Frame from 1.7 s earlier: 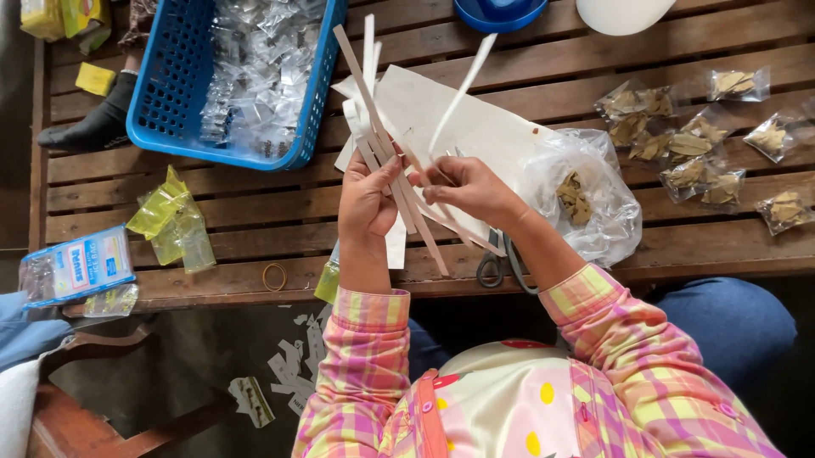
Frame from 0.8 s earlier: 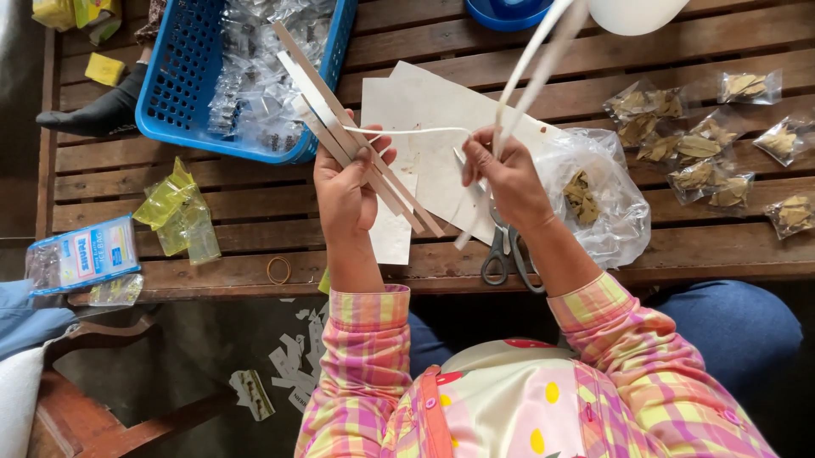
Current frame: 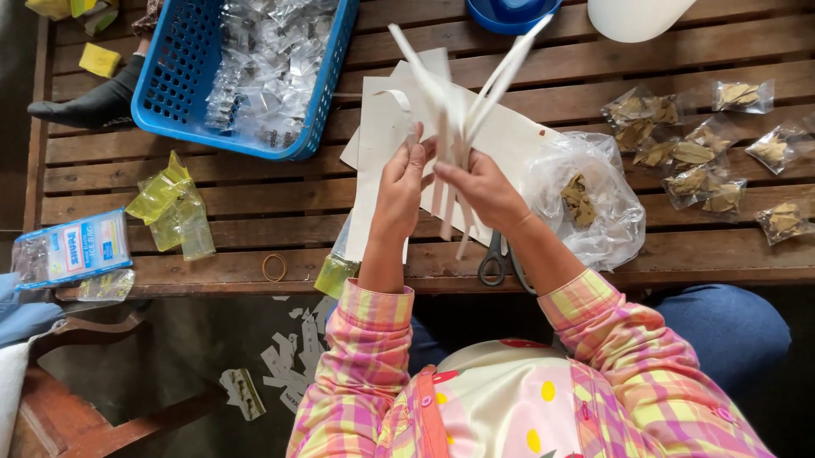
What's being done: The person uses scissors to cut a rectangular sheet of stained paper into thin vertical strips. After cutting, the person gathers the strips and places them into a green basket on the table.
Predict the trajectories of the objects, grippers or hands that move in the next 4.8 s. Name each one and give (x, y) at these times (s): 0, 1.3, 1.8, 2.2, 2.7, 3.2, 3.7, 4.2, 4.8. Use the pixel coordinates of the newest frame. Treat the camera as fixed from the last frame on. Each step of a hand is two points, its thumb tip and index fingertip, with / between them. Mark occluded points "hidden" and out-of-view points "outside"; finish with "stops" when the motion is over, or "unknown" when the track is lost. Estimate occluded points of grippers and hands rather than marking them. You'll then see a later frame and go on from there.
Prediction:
bunch of thin white paper strips: (448, 137) (401, 137) (418, 155) (427, 157) (435, 167) (431, 172) (438, 127) (420, 131) (419, 126)
left hand: (419, 145)/(420, 123) (409, 151)/(412, 131) (426, 153)/(441, 147) (443, 150)/(451, 141) (423, 139)/(435, 114) (431, 144)/(444, 124) (460, 164)/(467, 144) (445, 157)/(435, 143) (445, 156)/(431, 135)
right hand: (419, 152)/(422, 161) (430, 222)/(429, 209) (474, 100)/(465, 87) (416, 110)/(435, 106) (437, 132)/(432, 137) (411, 133)/(430, 131) (413, 71)/(429, 55) (436, 145)/(433, 128) (462, 110)/(464, 109)

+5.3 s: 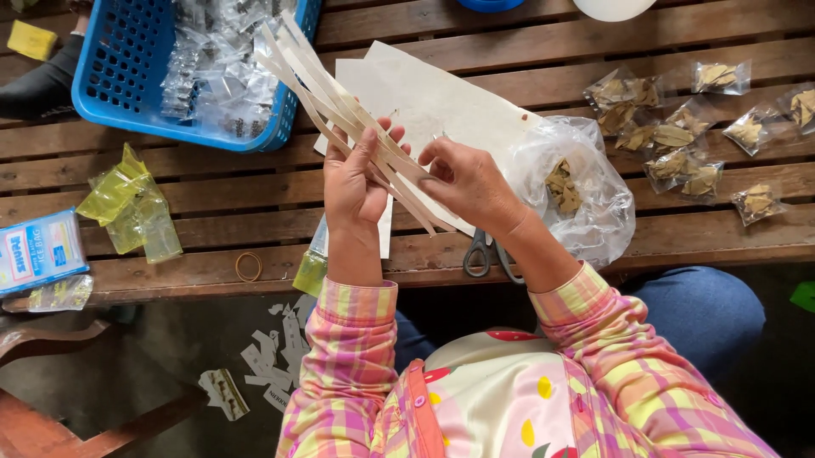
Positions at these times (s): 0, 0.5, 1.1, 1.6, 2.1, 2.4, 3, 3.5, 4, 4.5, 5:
bunch of thin white paper strips: (357, 130) (361, 132) (365, 132) (377, 133) (373, 132) (373, 131) (389, 132) (372, 142) (373, 143) (387, 143) (425, 128)
left hand: (373, 127)/(352, 109) (388, 135)/(364, 111) (394, 141)/(370, 122) (406, 143)/(393, 126) (407, 140)/(396, 128) (401, 138)/(394, 130) (412, 145)/(401, 122) (375, 131)/(365, 109) (370, 129)/(363, 109) (393, 137)/(380, 114) (379, 133)/(369, 108)
right hand: (420, 182)/(420, 163) (452, 169)/(446, 167) (456, 163)/(447, 157) (427, 148)/(427, 140) (419, 168)/(426, 131) (448, 137)/(458, 104) (455, 132)/(479, 82) (417, 192)/(414, 124) (420, 176)/(421, 151) (410, 165)/(404, 144) (436, 138)/(440, 116)

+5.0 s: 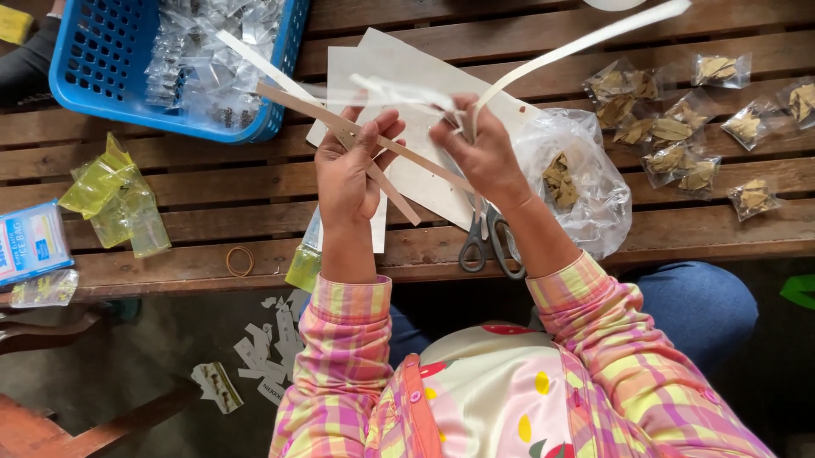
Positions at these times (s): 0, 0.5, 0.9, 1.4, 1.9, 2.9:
bunch of thin white paper strips: (420, 121) (436, 103) (369, 102) (497, 132) (594, 131) outside
left hand: (374, 125)/(362, 99) (363, 117)/(376, 93) (385, 126)/(398, 98) (387, 140)/(322, 113) (347, 131)/(319, 102) (325, 169)/(305, 153)
right hand: (431, 131)/(436, 108) (441, 128)/(429, 127) (427, 175)/(426, 98) (590, 149)/(559, 140) unknown

